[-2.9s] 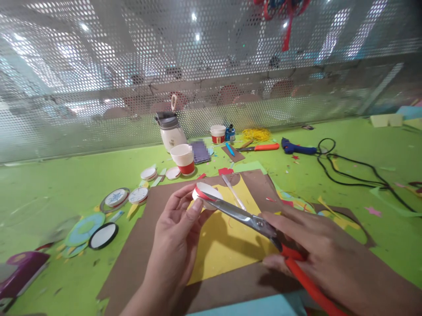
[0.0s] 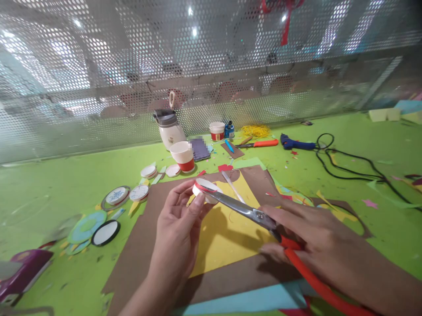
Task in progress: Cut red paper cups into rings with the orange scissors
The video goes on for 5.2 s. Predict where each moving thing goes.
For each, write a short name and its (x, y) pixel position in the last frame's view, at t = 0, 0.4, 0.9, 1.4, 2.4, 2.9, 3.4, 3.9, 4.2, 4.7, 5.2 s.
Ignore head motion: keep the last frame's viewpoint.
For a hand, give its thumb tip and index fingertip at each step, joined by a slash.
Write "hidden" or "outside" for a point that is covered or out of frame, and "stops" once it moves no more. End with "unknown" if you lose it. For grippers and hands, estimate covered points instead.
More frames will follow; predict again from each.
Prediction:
left hand: (205, 191)/(198, 182) (203, 192)/(198, 182) (207, 192)/(199, 182) (205, 191)/(198, 182) (197, 189)/(201, 180) (199, 190)/(197, 182) (200, 190)/(199, 180) (202, 190)/(199, 181) (203, 192)/(200, 182) (206, 190)/(200, 181) (207, 191)/(200, 181)

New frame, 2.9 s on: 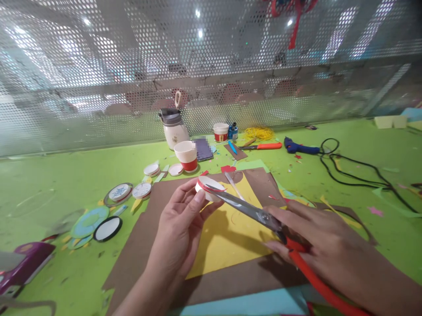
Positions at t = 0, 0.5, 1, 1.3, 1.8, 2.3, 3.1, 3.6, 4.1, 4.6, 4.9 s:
left hand: (204, 190)/(202, 181) (206, 189)/(204, 179) (208, 190)/(204, 180) (209, 191)/(205, 182) (211, 190)/(205, 180) (212, 191)/(205, 181) (216, 193)/(205, 181) stops

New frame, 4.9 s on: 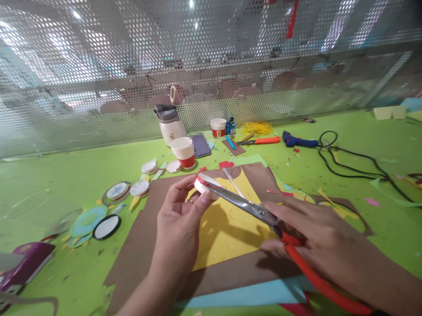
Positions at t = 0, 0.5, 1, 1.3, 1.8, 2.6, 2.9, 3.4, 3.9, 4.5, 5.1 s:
left hand: (212, 188)/(200, 177) (212, 188)/(199, 177) (200, 185)/(205, 175) (203, 185)/(203, 176) (204, 186)/(201, 177) (200, 185)/(198, 176) (205, 188)/(199, 177) stops
right hand: (269, 240)/(261, 211) (266, 236)/(258, 212) (269, 232)/(260, 211) (268, 236)/(262, 210) (270, 236)/(262, 210) (271, 231)/(259, 215) (266, 237)/(259, 211) (267, 238)/(258, 213) (267, 241)/(260, 212) (267, 237)/(258, 214) (268, 236)/(258, 214)

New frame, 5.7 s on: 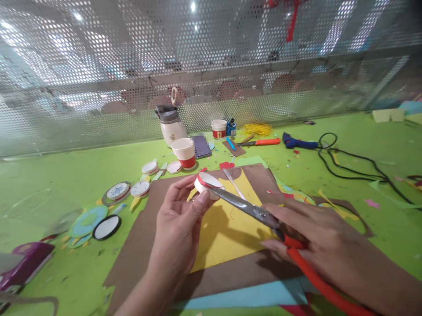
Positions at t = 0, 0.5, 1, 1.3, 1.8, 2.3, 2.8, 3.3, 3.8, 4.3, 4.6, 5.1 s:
left hand: (210, 189)/(200, 178) (209, 189)/(199, 178) (199, 186)/(204, 174) (201, 188)/(203, 175) (205, 185)/(205, 173) stops
right hand: (269, 239)/(262, 215) (269, 238)/(258, 214) (273, 233)/(262, 216) (275, 231)/(263, 215) (277, 233)/(265, 214) (282, 230)/(264, 214) (294, 234)/(265, 214) (290, 233)/(264, 216) (293, 234)/(264, 214) (286, 230)/(265, 213) (294, 234)/(264, 214) (292, 233)/(264, 213)

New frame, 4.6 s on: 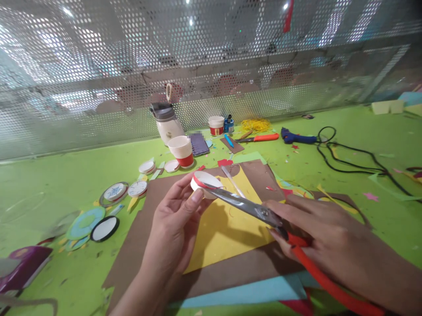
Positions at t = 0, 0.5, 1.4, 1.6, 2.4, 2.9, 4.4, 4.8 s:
large orange-handled scissors: (282, 224) (280, 225) (279, 221) (279, 222) (278, 220) (277, 220) (275, 223) (274, 220)

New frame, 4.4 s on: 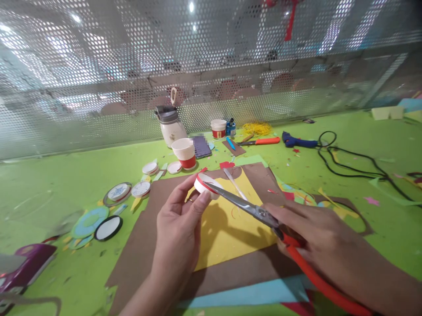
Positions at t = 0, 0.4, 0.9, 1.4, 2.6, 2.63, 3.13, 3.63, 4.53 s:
short red and white paper cup base: (208, 185) (206, 185) (210, 186) (209, 187) (195, 184) (195, 184) (197, 185) (203, 185) (198, 181)
large orange-handled scissors: (277, 224) (276, 221) (277, 221) (276, 221) (252, 215) (253, 214) (279, 199) (280, 180) (277, 213)
left hand: (211, 188)/(200, 174) (211, 188)/(199, 175) (214, 191)/(203, 176) (217, 192)/(202, 176) (193, 183)/(194, 176) (193, 184)/(194, 175) (207, 195)/(192, 166) (215, 198)/(201, 171) (204, 186)/(193, 171)
right hand: (289, 229)/(263, 218) (290, 229)/(261, 211) (290, 227)/(264, 210) (290, 228)/(261, 211) (260, 223)/(247, 206) (259, 223)/(247, 206) (268, 212)/(258, 192) (270, 191)/(260, 175) (270, 231)/(259, 210)

